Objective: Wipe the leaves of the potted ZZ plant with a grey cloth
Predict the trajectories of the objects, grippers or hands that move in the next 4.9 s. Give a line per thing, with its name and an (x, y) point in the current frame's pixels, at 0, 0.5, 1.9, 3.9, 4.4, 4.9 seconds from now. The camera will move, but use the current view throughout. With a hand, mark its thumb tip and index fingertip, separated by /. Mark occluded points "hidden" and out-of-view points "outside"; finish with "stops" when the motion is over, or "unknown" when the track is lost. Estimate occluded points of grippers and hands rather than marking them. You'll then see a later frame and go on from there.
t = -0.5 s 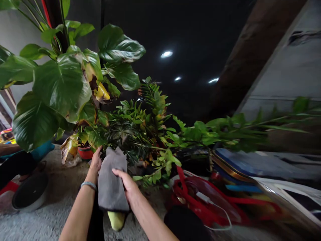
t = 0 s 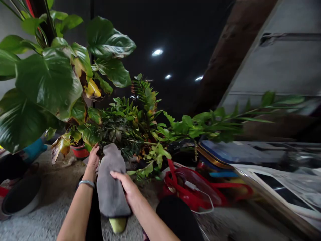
grey cloth with yellow-green underside: (111, 183) (121, 174) (129, 174) (136, 221) (176, 206) (217, 192)
left hand: (99, 146)/(99, 142) (100, 147)/(100, 144) (100, 149)/(103, 148) (109, 158)/(110, 161) (122, 169)/(123, 170) (133, 178)/(131, 171)
right hand: (110, 172)/(110, 173) (120, 162)/(120, 168) (129, 167)/(128, 163) (139, 205)/(135, 196) unknown

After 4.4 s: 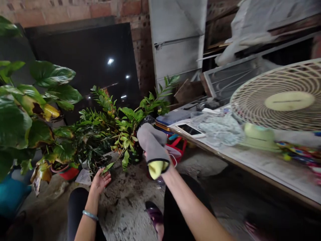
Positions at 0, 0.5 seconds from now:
grey cloth with yellow-green underside: (130, 171) (147, 150)

